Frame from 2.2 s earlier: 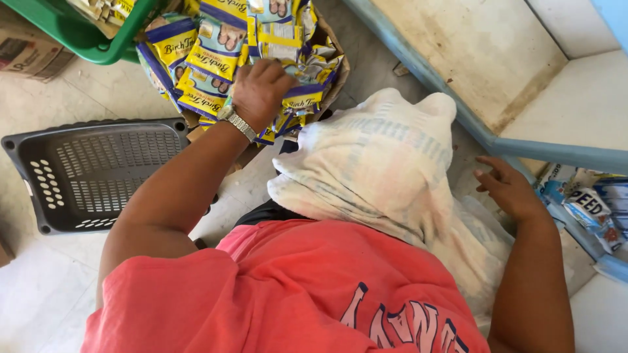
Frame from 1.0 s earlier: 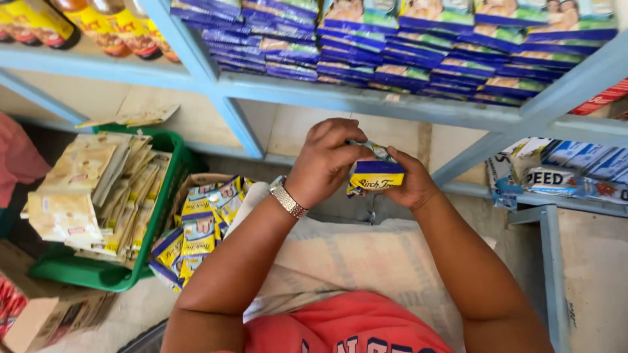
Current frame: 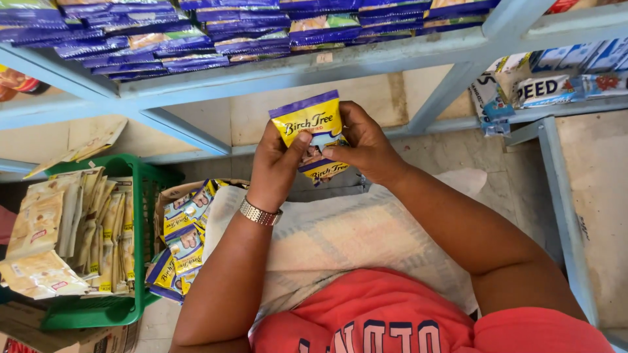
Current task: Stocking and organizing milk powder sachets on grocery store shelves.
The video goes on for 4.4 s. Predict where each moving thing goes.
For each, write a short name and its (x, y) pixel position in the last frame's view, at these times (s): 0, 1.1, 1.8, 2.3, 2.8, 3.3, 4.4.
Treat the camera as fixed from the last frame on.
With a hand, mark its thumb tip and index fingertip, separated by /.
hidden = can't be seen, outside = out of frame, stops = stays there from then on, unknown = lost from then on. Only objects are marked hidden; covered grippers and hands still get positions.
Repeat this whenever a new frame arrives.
yellow Birch Tree twin sachet strip: (312, 137) (310, 138) (384, 92) (389, 98) (326, 138) (290, 118) (297, 133)
left hand: (305, 135)/(303, 122) (300, 127)/(302, 121) (338, 154)/(330, 151) (332, 160)/(329, 158) (327, 149)/(326, 133) (288, 125)/(291, 112) (289, 124)/(292, 111)
right hand: (327, 148)/(325, 110) (317, 159)/(309, 149) (388, 97)/(382, 86) (408, 83)/(401, 74) (340, 144)/(329, 126) (321, 172)/(322, 131) (327, 192)/(314, 171)

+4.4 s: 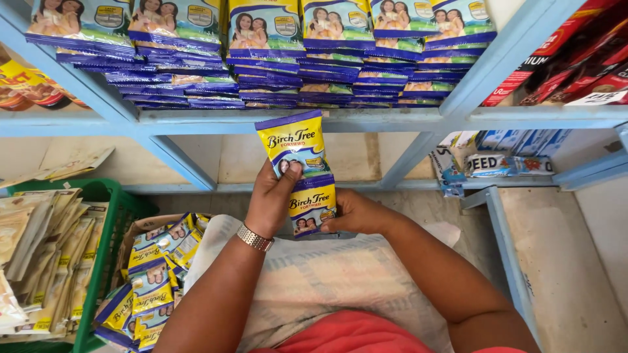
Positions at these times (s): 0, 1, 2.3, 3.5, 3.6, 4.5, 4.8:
yellow Birch Tree twin sachet strip: (300, 175) (366, 150) outside hidden hidden hidden hidden
left hand: (296, 166)/(299, 155) (329, 190)/(327, 179) (264, 49)/(252, 24) (159, 240)/(159, 230) (135, 274)/(135, 268) (186, 284)/(182, 264) (186, 284)/(181, 268)
right hand: (321, 231)/(309, 212) (376, 153)/(372, 144) outside unknown

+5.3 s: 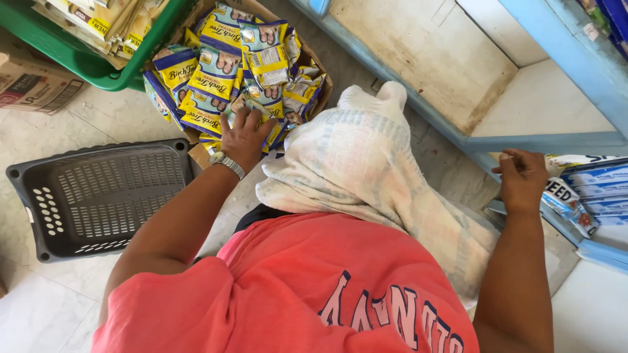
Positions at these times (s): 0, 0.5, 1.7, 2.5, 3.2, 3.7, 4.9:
yellow Birch Tree twin sachet strip: hidden (252, 101) (491, 120) (517, 126) (521, 139) (530, 137) (503, 123)
left hand: (260, 139)/(275, 120) (231, 82)/(246, 59) (487, 109)/(500, 88) (498, 123)/(501, 111) (505, 115)/(507, 111) (505, 123)/(507, 120) (481, 74)/(481, 79)
right hand: (504, 154)/(504, 152) (517, 151)/(518, 146) (490, 131)/(486, 109) (530, 133)/(535, 138) (545, 131)/(546, 114) (555, 139)/(553, 136) (521, 159)/(525, 140)

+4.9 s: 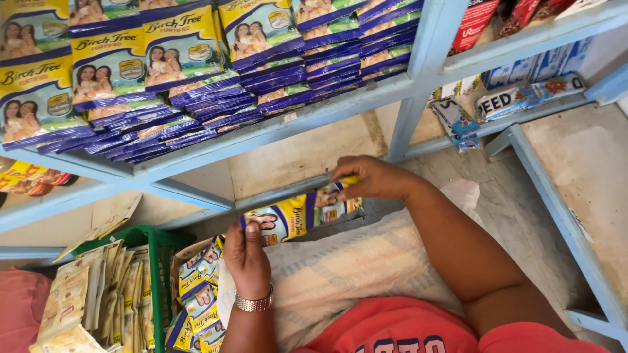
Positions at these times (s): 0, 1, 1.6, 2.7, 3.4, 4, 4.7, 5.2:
yellow Birch Tree twin sachet strip: (302, 213) (285, 185) (287, 182) (339, 190) (317, 232) (325, 231) (311, 225) (317, 224)
left hand: (253, 225)/(259, 222) (243, 216)/(249, 202) (237, 218)/(239, 206) (302, 224)/(292, 204) (306, 228)/(305, 222) (303, 227)/(302, 221) (285, 226)/(286, 222) (270, 223)/(275, 218)
right hand: (342, 206)/(333, 193) (346, 161)/(330, 153) (349, 153)/(338, 154) (354, 166)/(353, 168) (316, 223)/(317, 220) (318, 215)/(318, 213) (321, 234)/(315, 223) (324, 227)/(319, 218)

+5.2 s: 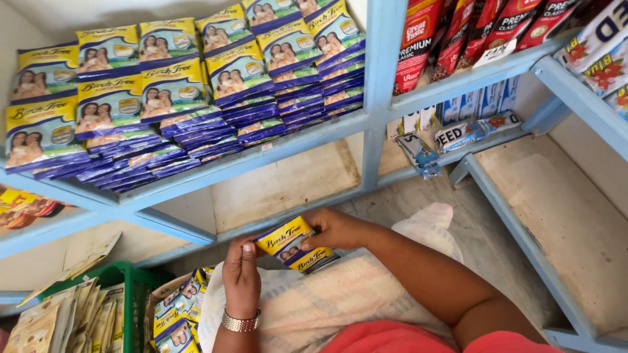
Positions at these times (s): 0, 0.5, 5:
yellow Birch Tree twin sachet strip: (296, 246) (304, 194) hidden
left hand: (252, 247)/(257, 242) (282, 240)/(285, 230) outside
right hand: (303, 248)/(298, 241) (317, 190)/(311, 183) unknown

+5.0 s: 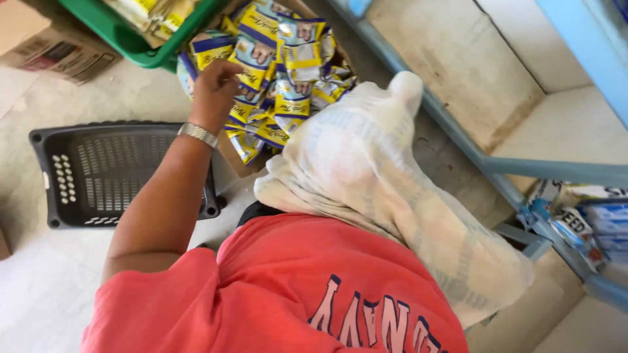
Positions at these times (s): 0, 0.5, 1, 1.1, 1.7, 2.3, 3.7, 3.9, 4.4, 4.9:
yellow Birch Tree twin sachet strip: hidden hidden (219, 31) (220, 31) (401, 74) (574, 185) (581, 180) (586, 169) (583, 169) (579, 168)
left hand: (236, 82)/(238, 72) (232, 86)/(230, 49) (239, 46)/(243, 24) (241, 42)/(246, 24) (404, 40)/(429, 39) (606, 172)/outside (593, 178)/(594, 169) (606, 157)/(615, 150) (617, 151)/(609, 146) (611, 147)/(601, 143)

